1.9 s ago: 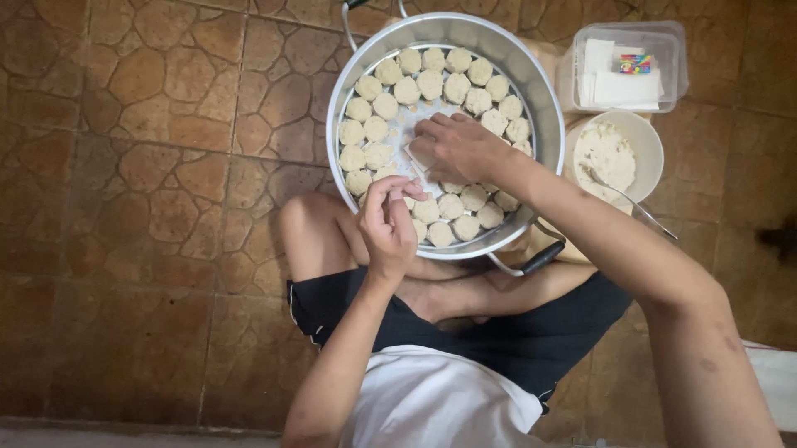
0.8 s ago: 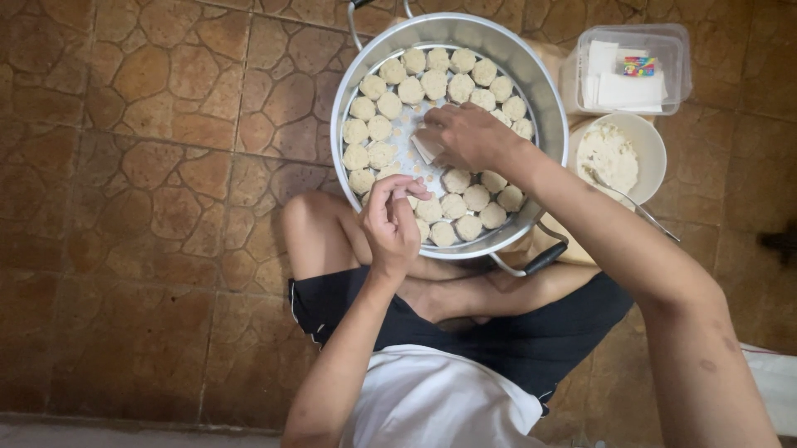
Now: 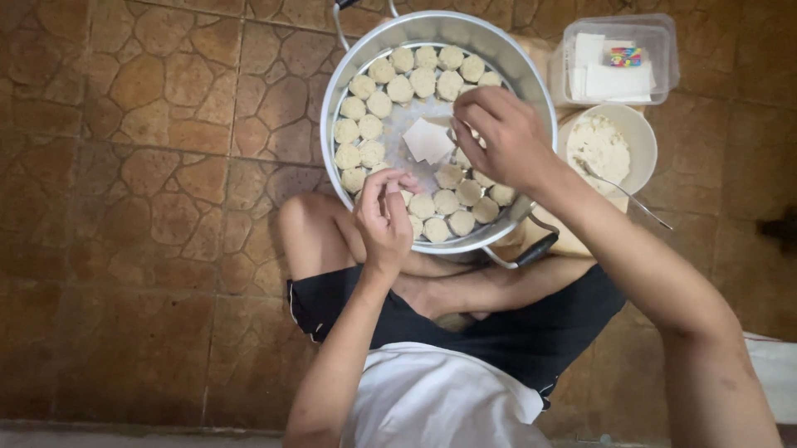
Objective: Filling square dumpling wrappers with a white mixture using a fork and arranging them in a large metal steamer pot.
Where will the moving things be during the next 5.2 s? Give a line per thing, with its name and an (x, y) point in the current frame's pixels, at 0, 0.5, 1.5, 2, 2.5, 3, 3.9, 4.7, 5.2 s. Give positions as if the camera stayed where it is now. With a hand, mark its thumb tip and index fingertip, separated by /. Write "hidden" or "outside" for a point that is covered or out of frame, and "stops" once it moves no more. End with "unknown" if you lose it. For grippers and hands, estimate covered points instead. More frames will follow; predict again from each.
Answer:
square white dumpling wrapper: (478, 139) (474, 218) (467, 199) (471, 202) (473, 204) (471, 201) (474, 201) (498, 206) (585, 233)
metal fork: (621, 192) (621, 192) (620, 162) (586, 172) (589, 175) (592, 167) (579, 167) (590, 173) (605, 174)
left hand: (391, 183)/(404, 175) (475, 201)/(487, 173) (469, 185)/(479, 166) (473, 185)/(484, 169) (476, 187)/(486, 171) (474, 185)/(485, 169) (476, 183)/(489, 167) (506, 199)/(519, 175) (589, 236)/(609, 209)
right hand: (452, 121)/(456, 119) (550, 246)/(555, 228) (635, 162)/(645, 179) (603, 154)/(607, 164) (601, 179)/(605, 189) (594, 164)/(609, 172) (588, 170)/(598, 179) (603, 173)/(614, 183) (619, 178)/(630, 183)

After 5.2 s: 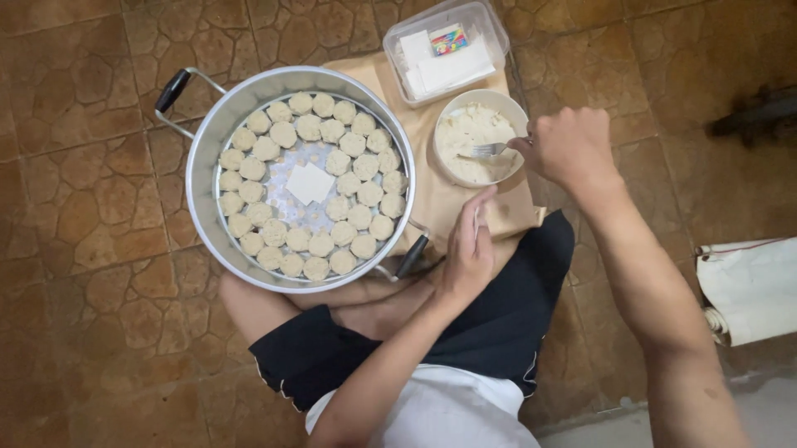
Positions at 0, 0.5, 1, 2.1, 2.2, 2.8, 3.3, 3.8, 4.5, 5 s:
square white dumpling wrapper: (477, 220) (476, 215) (477, 215) (476, 214) (476, 214) (475, 215) (476, 215) (476, 215) (478, 215) (466, 232)
metal fork: (496, 148) (490, 146) (489, 149) (496, 142) (502, 140) (491, 150) (494, 150) (496, 146) (502, 140) (526, 138)
round white bowl of filling: (482, 138) (482, 138) (482, 138) (489, 140) (489, 140) (488, 141) (487, 142) (493, 143) (495, 147) (499, 147)
left hand: (483, 222)/(492, 188) (465, 213)/(489, 185) (466, 207)/(491, 186) stops
right hand: (519, 145)/(540, 143) (511, 140)/(527, 141) (507, 148)/(519, 151) (516, 141)/(529, 150) (519, 141)/(531, 150) (507, 152)/(524, 152) (504, 154)/(518, 155) (507, 145)/(524, 150) (515, 140)/(533, 146) (538, 139)/(560, 150)

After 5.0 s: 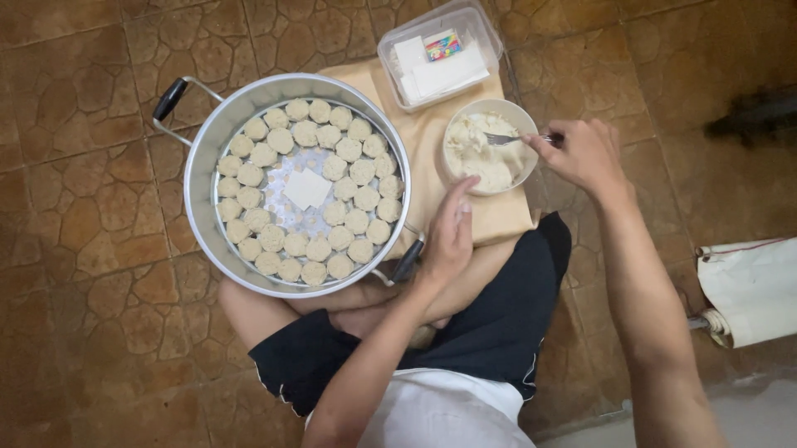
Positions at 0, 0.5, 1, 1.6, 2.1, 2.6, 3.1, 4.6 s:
square white dumpling wrapper: (459, 232) (441, 254) (404, 290) (380, 291) (361, 295) (363, 291) (380, 286) (375, 291)
metal fork: (518, 138) (516, 195) (448, 267) (416, 273) (412, 271) (407, 275) (412, 277) (423, 286)
left hand: (463, 207)/(475, 177) (424, 229)/(448, 204) (376, 265)/(406, 228) (347, 282)/(381, 241) (335, 291)/(359, 243) (346, 296)/(361, 245) (368, 283)/(395, 280) (363, 282)/(382, 262)
right hand: (530, 139)/(552, 150) (540, 195)/(554, 202) (467, 266)/(495, 261) (464, 276)/(443, 276) (472, 276)/(433, 272) (465, 286)/(431, 281) (452, 294)/(434, 277) (452, 278)/(452, 273)

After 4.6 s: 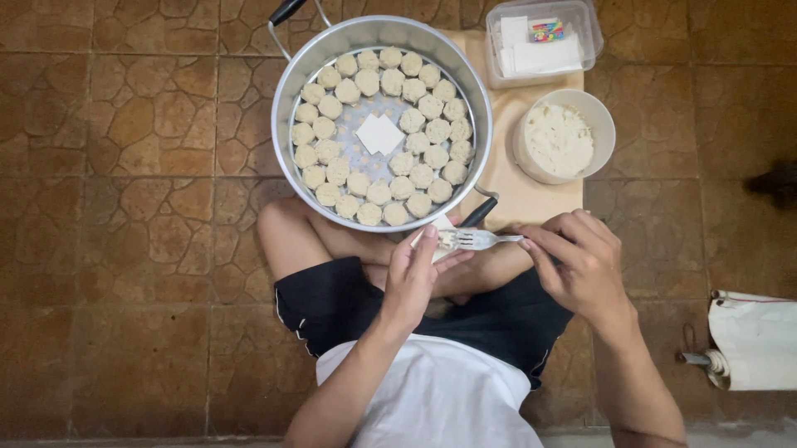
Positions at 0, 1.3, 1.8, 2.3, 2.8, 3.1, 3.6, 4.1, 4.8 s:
metal fork: (489, 239) (496, 241) (503, 228) (499, 231) (499, 236) (491, 240) (487, 245) (501, 235) (500, 227)
left hand: (432, 224)/(444, 216) (432, 230)/(456, 212) (438, 224)/(459, 219) (437, 231)/(462, 220) (433, 231)/(449, 216) (425, 223)/(446, 210) (429, 222)/(450, 211) (438, 226)/(451, 206) (446, 219)/(463, 215)
right hand: (523, 235)/(520, 232) (533, 237)/(537, 233) (540, 239)/(542, 234) (530, 246)/(526, 240) (524, 237)/(519, 230) (519, 236)/(515, 237) (521, 239)/(518, 239) (539, 238)/(536, 234) (545, 244)/(530, 240)

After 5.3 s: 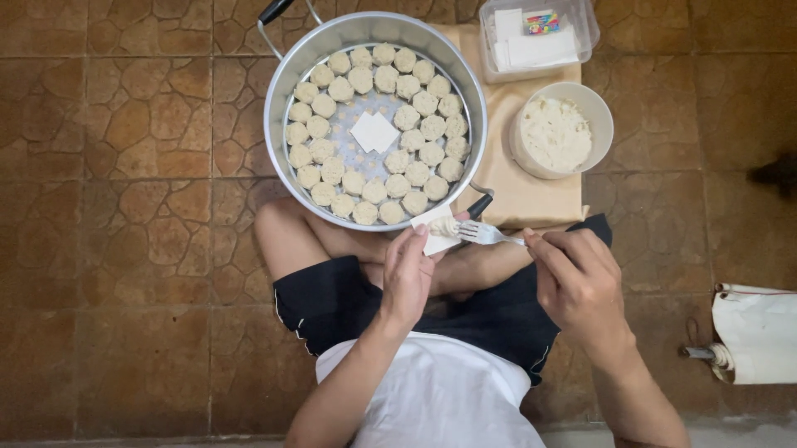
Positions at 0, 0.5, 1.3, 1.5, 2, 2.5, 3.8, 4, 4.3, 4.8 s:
left hand: (428, 220)/(444, 203) (429, 224)/(442, 205) (434, 223)/(452, 243) (436, 217)/(463, 225) (422, 219)/(434, 206) (439, 227)/(459, 219) (461, 236)/(462, 217) (453, 229)/(480, 240) (430, 215)/(467, 227) (432, 227)/(449, 212)
right hand: (539, 235)/(524, 239) (546, 238)/(533, 242) (546, 245)/(530, 240) (547, 242)/(532, 242) (538, 251)/(514, 244) (553, 256)/(530, 243) (565, 255)/(538, 244) (557, 254)/(540, 246) (559, 250)/(531, 247) (560, 257)/(527, 248)

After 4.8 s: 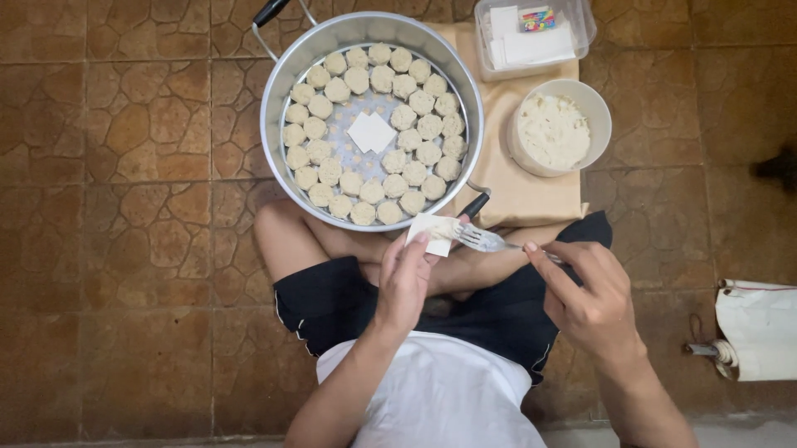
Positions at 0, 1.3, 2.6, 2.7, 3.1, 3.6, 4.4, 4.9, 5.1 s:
square white dumpling wrapper: (431, 234) (446, 239) (441, 233) (445, 230) (447, 226) (452, 234) (443, 232) (453, 239) (452, 235)
metal fork: (501, 244) (506, 238) (500, 251) (501, 250) (507, 242) (515, 236) (510, 251) (509, 261) (514, 255)
left hand: (430, 226)/(447, 211) (433, 230)/(457, 233) (430, 221)/(448, 206) (439, 229)/(448, 215) (434, 217)/(455, 217) (435, 234)/(460, 227) (431, 221)/(453, 211) (450, 233)/(463, 223) (449, 226)/(466, 225)
right hand: (560, 256)/(526, 246) (559, 264)/(541, 247) (556, 270)/(537, 253) (562, 268)/(540, 250) (557, 259)/(538, 248) (569, 251)/(548, 243) (564, 268)/(532, 251) (573, 267)/(548, 260) (569, 266)/(546, 256)

